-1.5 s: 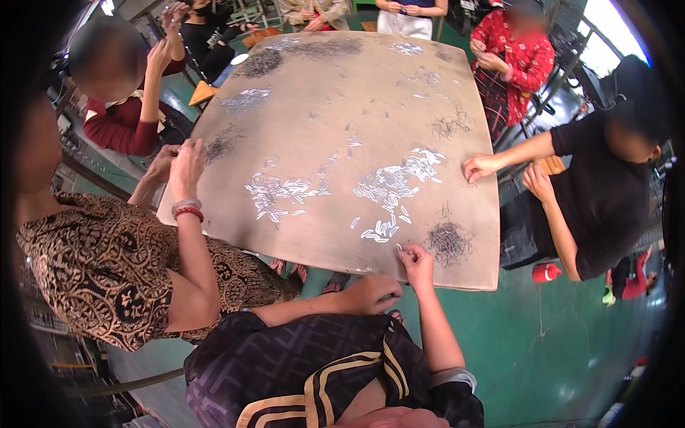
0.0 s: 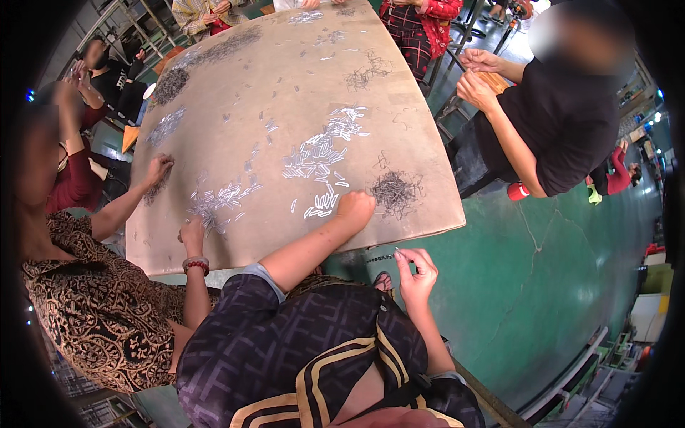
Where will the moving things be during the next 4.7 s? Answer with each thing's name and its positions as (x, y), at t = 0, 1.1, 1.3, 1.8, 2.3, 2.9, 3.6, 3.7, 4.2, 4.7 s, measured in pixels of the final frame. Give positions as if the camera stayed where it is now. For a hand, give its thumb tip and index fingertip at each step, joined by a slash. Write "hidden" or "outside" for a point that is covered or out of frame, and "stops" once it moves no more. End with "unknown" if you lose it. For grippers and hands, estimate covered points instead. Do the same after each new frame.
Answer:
chain of wire hooks and silver clips: (380, 258) (366, 251) (371, 249) (355, 257) (351, 250) (350, 241) (366, 239) (367, 240) (374, 242) (370, 249)
small silver clip: (397, 249) (379, 247) (374, 247) hidden hidden hidden hidden hidden hidden hidden
small silver clip: hidden hidden hidden hidden (343, 196) (364, 214) (371, 228) (372, 228) (379, 233) (383, 239)
left hand: (367, 205)/(364, 208) (372, 242)/(370, 239) (369, 244)/(366, 241) (363, 261)/(364, 255) (358, 257)/(356, 250) (359, 242)/(357, 238) (365, 244)/(360, 237) (366, 244)/(362, 237) (370, 246)/(366, 240) (364, 212)/(362, 208)
right hand: (399, 254)/(401, 251) (381, 252)/(383, 247) (376, 253)/(378, 248) (367, 225)/(367, 217) (344, 201)/(343, 195) (366, 217)/(364, 217) (374, 233)/(374, 232) (374, 234)/(375, 232) (379, 238)/(382, 239) (385, 244)/(386, 243)

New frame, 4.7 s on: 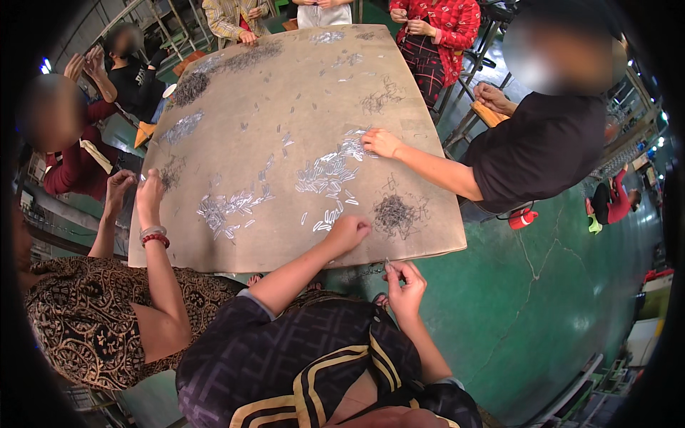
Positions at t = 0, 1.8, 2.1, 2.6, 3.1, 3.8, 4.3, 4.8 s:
chain of wire hooks and silver clips: (372, 272) (361, 258) (347, 277) (342, 270) (365, 262) (363, 270) stops
small silver clip: hidden hidden (336, 207) (350, 223) (370, 253) (375, 268) stops
left hand: (370, 234)/(367, 229) (355, 268)/(353, 265) (349, 279)/(349, 275) (348, 274)/(348, 270) (363, 267)/(360, 261) (371, 220)/(369, 217) (368, 217)/(368, 215) (361, 215)/(361, 215)
right hand: (389, 267)/(390, 266) (371, 250)/(371, 246) (342, 223)/(337, 216) (349, 227)/(350, 226) (372, 258)/(373, 258) (377, 272)/(380, 270) stops

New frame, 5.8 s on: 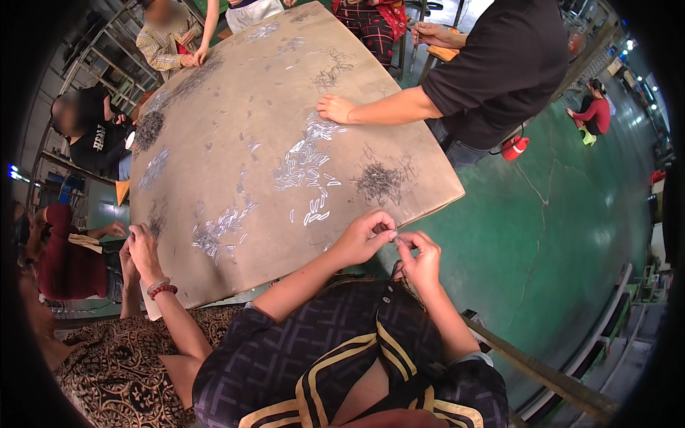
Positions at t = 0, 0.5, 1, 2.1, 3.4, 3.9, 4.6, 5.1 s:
chain of wire hooks and silver clips: (392, 239) (386, 246) (388, 248) (358, 259) (374, 248) (383, 239) (384, 236) (395, 237)
left hand: (394, 234)/(391, 231) (395, 235)/(393, 234) (381, 245)/(381, 242) (359, 263)/(359, 261) (360, 202)/(356, 202) (346, 207)/(346, 205) (384, 232)/(386, 228) (394, 236)/(396, 235)
right hand: (398, 241)/(400, 238) (400, 246)/(402, 241) (395, 246)/(396, 245) (332, 214)/(331, 212) (388, 244)/(389, 240) (395, 241)/(396, 238) (394, 237)/(395, 233) (394, 244)/(400, 238)

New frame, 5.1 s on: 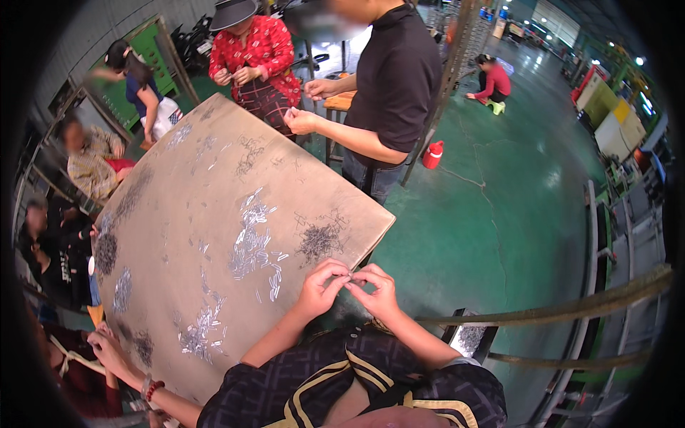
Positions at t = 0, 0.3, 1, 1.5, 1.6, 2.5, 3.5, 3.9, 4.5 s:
chain of wire hooks and silver clips: (349, 279) (384, 290) (510, 347) (569, 386) (568, 388) (603, 387) (577, 395) stops
left hand: (346, 278)/(346, 276) (380, 293)/(383, 286) (367, 269)/(366, 266) (364, 271)/(362, 269) (363, 271)/(361, 269) (362, 271)/(358, 269) (399, 286)/(396, 285) (469, 359)/(472, 355) (492, 367)/(495, 365)
right hand: (349, 284)/(352, 277) (382, 294)/(387, 289) (536, 359)/(541, 359) unknown

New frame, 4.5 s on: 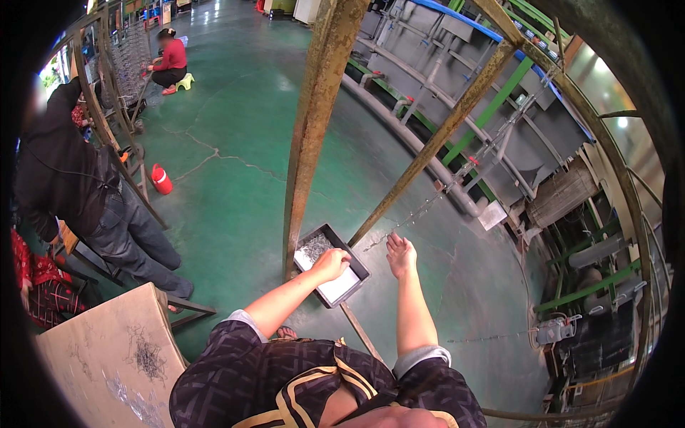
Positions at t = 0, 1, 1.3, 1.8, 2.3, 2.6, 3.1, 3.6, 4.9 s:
chain of wire hooks and silver clips: (449, 186) (452, 186) (456, 183) (461, 189) (439, 197) (438, 196) (446, 187) (454, 182) (456, 187)
left hand: (347, 264)/(348, 258) (370, 253)/(367, 239) (378, 248)/(381, 233) (391, 247)/(393, 239) (384, 257)/(383, 255) (381, 257)/(380, 252) (380, 252)/(378, 248) (385, 243)/(383, 239) (394, 251)/(391, 247)
right hand: (404, 238)/(392, 232) (397, 244)/(375, 244) (405, 242)/(394, 238) (399, 249)/(404, 240) (384, 249)/(383, 246) (387, 249)/(388, 249) (403, 244)/(409, 238) (405, 226)/(405, 221) (400, 246)/(402, 240)

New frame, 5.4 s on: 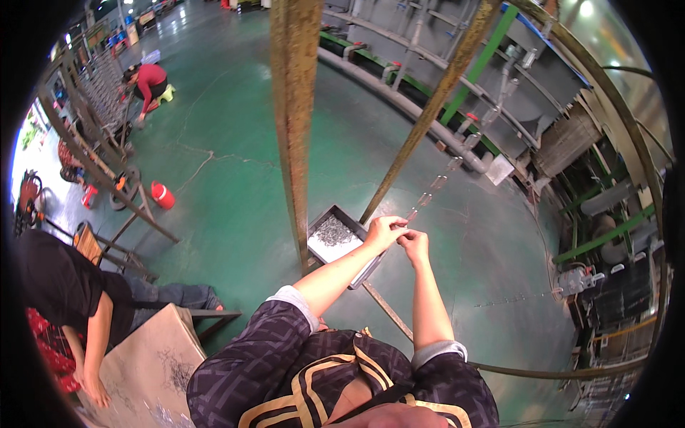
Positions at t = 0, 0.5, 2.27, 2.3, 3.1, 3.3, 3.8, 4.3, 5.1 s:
chain of wire hooks and silver clips: (455, 164) (448, 161) (454, 147) stops
small bunch of silver clips: hidden hidden (399, 240) (400, 240) (402, 230) (402, 235) (419, 236) (417, 220) (404, 218)
left hand: (405, 230)/(403, 223) (393, 243)/(391, 238) (390, 246)/(389, 244) (391, 246)/(389, 244) (393, 239)/(391, 238) (392, 242)/(391, 243) (392, 235)/(388, 236) (385, 236)/(382, 237) (375, 235)/(373, 235)
right hand: (398, 237)/(398, 234) (398, 239)/(396, 236) (403, 239)/(400, 239) (403, 239)/(401, 239) (404, 232)/(404, 231) (402, 237)/(404, 235) (421, 234)/(422, 236) (417, 220)/(418, 220) (404, 219)/(407, 219)

